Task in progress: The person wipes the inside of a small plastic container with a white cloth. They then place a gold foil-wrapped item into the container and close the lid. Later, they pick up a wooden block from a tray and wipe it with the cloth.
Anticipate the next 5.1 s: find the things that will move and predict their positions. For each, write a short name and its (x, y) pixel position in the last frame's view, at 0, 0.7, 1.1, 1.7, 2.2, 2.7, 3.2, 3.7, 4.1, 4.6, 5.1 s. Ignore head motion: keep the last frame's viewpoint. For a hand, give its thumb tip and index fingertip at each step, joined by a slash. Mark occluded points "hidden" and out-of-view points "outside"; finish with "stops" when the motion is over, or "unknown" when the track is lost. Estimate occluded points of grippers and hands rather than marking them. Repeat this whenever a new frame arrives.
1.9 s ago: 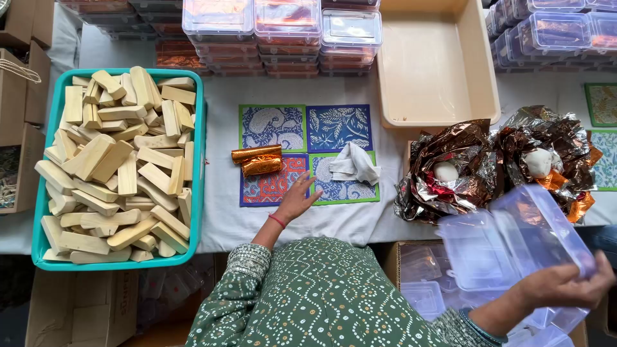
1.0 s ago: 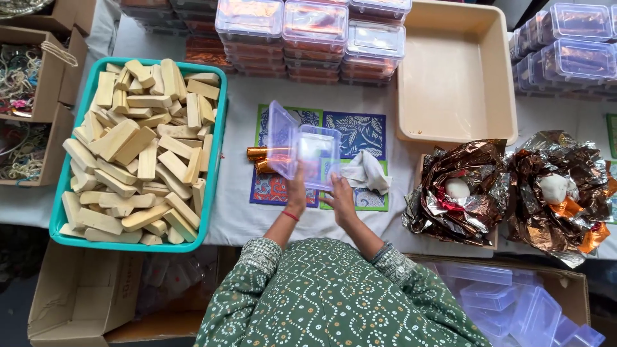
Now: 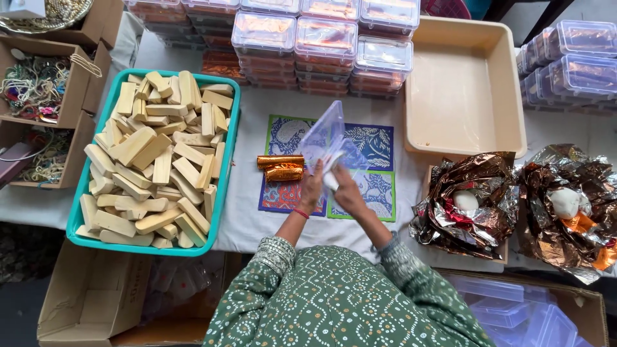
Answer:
clear plastic hinged container: (333, 145) (327, 143) (337, 142) (333, 167) (335, 169) (336, 165) (340, 170) (324, 165) (321, 146) (336, 143) (331, 136)
white cloth: (332, 172) (331, 176) (343, 167) (357, 144) (346, 145) (347, 159) (353, 153) (350, 150) (364, 161) (345, 149) (325, 180)
left hand: (320, 161)/(330, 159) (313, 158)/(323, 162) (325, 158)/(331, 165) (330, 168)/(336, 166) (338, 187)/(339, 172) (330, 182)/(329, 156) (330, 187)/(336, 165) (316, 182)/(324, 160) (304, 147)/(313, 141) (323, 153)/(332, 145) (310, 148)/(319, 138)
right hand: (331, 183)/(331, 167) (331, 183)/(336, 181) (345, 173)/(341, 156) (357, 152)/(359, 139) (348, 153)/(349, 142) (353, 169)/(350, 157) (352, 154)/(352, 145) (355, 156)/(352, 146) (371, 163)/(372, 151) (346, 172)/(339, 158) (332, 188)/(328, 170)

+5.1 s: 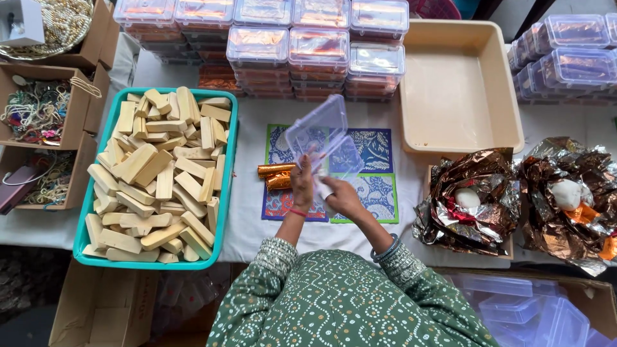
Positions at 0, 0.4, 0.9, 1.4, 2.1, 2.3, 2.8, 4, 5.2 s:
clear plastic hinged container: (325, 143) (326, 144) (332, 144) (347, 149) (316, 152) (321, 153) (335, 149) (370, 154) (360, 172)
white cloth: (323, 186) (339, 169) (322, 190) (344, 174) (339, 184) (362, 159) (391, 135) (365, 151) (392, 157)
left hand: (306, 156)/(314, 145) (308, 158)/(320, 149) (314, 150)/(325, 146) (331, 155)/(338, 150) (288, 161)/(301, 154) (294, 160)/(307, 154) (306, 150)/(320, 149) (331, 178)/(334, 156) (336, 165)/(336, 151)
right hand: (331, 193)/(325, 176) (346, 161)/(344, 149) (318, 202)/(315, 194) (347, 188)/(341, 181) (342, 194)/(344, 178) (363, 177)/(362, 158) (396, 148)/(390, 135) (381, 162)/(371, 152) (382, 161)/(389, 148)

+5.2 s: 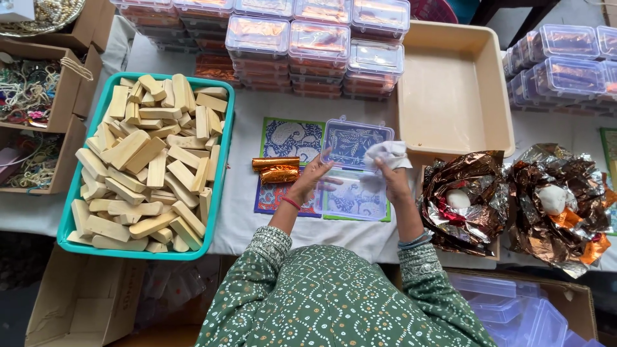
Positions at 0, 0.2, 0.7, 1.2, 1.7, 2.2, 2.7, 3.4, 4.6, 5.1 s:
clear plastic hinged container: (356, 170) (345, 162) (345, 168) (351, 170) (346, 167) (337, 147) (330, 144) (342, 155) (324, 146) (332, 143)
white cloth: (388, 156) (414, 144) (330, 141) (332, 154) (324, 175) (341, 166) (337, 166) (345, 176) (321, 203) (360, 180)
left hand: (332, 162)/(333, 148) (325, 159)/(328, 150) (328, 168)/(329, 162) (338, 175)/(337, 166) (338, 182)/(335, 162) (320, 159)/(325, 154) (312, 156)/(321, 153) (327, 154)/(330, 155) (314, 159)/(323, 154) (316, 161)/(318, 152)
right hand: (378, 160)/(385, 147) (396, 146)/(412, 141) (344, 148)/(344, 129) (341, 161)/(346, 146) (334, 173)/(333, 163) (357, 173)/(352, 154) (344, 169)/(341, 160) (350, 180)/(348, 169) (334, 199)/(329, 191) (368, 182)/(376, 160)

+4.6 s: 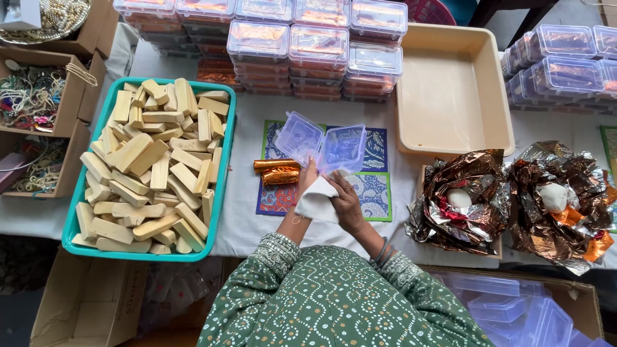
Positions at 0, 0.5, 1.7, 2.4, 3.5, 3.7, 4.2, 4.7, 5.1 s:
clear plastic hinged container: (322, 145) (330, 141) (364, 154) (343, 147) (346, 138) (325, 135) (336, 160) (344, 173) (349, 178)
white cloth: (318, 200) (359, 177) (352, 160) (414, 174) (360, 171) (374, 192) (349, 163) (345, 177) (332, 156)
left hand: (312, 158)/(321, 153) (314, 159)/(316, 150) (342, 158)/(348, 154) (323, 154)/(327, 154) (324, 151)/(327, 148) (308, 143)/(312, 142) (318, 157)/(331, 163) (319, 167)/(327, 177) (331, 173)/(339, 173)
right hand: (332, 197)/(326, 189) (365, 179)/(373, 157) (343, 177)/(336, 170) (388, 173)/(393, 164) (356, 178)/(353, 169) (377, 186)/(376, 180) (352, 161)/(362, 143) (359, 176)/(357, 168) (337, 159)/(340, 147)

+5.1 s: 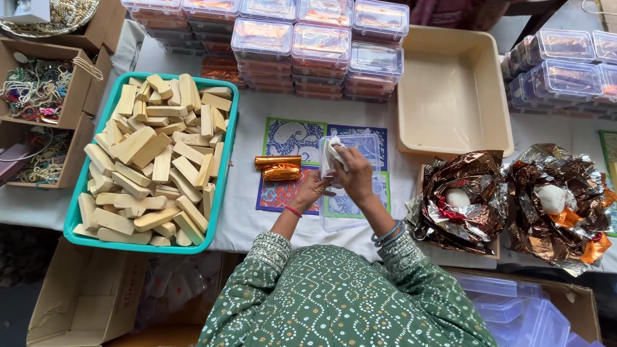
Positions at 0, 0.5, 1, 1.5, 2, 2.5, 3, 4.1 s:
clear plastic hinged container: (351, 177) (350, 176) (326, 164) (342, 170) (341, 148) (346, 144) stops
white cloth: (335, 154) (327, 163) (385, 178) (373, 197) (373, 197) (371, 194) (372, 199) (384, 192)
left hand: (333, 172)/(340, 173) (327, 172)/(337, 175) (302, 157)/(315, 154) (317, 156)/(320, 149) (320, 194)/(314, 180) (326, 201)/(324, 183) (313, 191)/(312, 181) (278, 180)/(271, 170)
right hand: (339, 158)/(343, 146) (329, 170)/(337, 159) (391, 182)/(391, 173) (364, 185)/(365, 185) (363, 167)/(366, 167) (368, 193)/(373, 181) (355, 184)/(354, 175) (291, 179)/(285, 172)

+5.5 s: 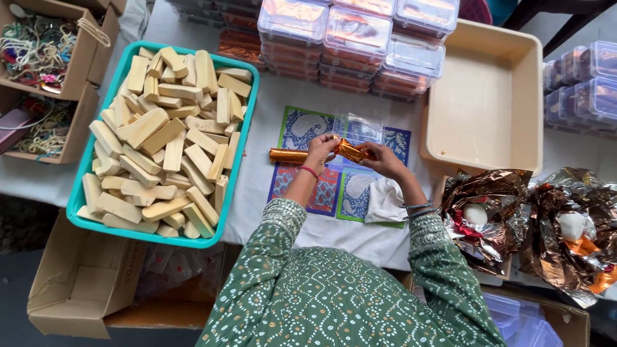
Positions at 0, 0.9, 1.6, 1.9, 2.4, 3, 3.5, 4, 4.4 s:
crinkled gold foil roll: (351, 151) (358, 151) (367, 153) (363, 155) (357, 156) (352, 153) stops
smooth gold foil roll: (291, 155) (291, 155) (291, 155) (291, 155) (291, 155) (290, 155) (289, 154) (286, 157) (314, 147)
left hand: (339, 140)/(338, 138) (352, 163)/(356, 147) (351, 162)/(348, 147) (350, 165)/(346, 151) (302, 162)/(302, 158) (271, 181)/(271, 174) (264, 189)/(266, 183) (269, 185)/(272, 180) (292, 182)/(292, 176)
right hand: (358, 164)/(355, 149) (368, 161)/(364, 149) (380, 163)/(378, 153) (381, 169)/(377, 152) (371, 169)/(369, 155) (296, 158)/(294, 147) (294, 160)/(290, 149) (292, 161)/(291, 154) (320, 160)/(317, 143)

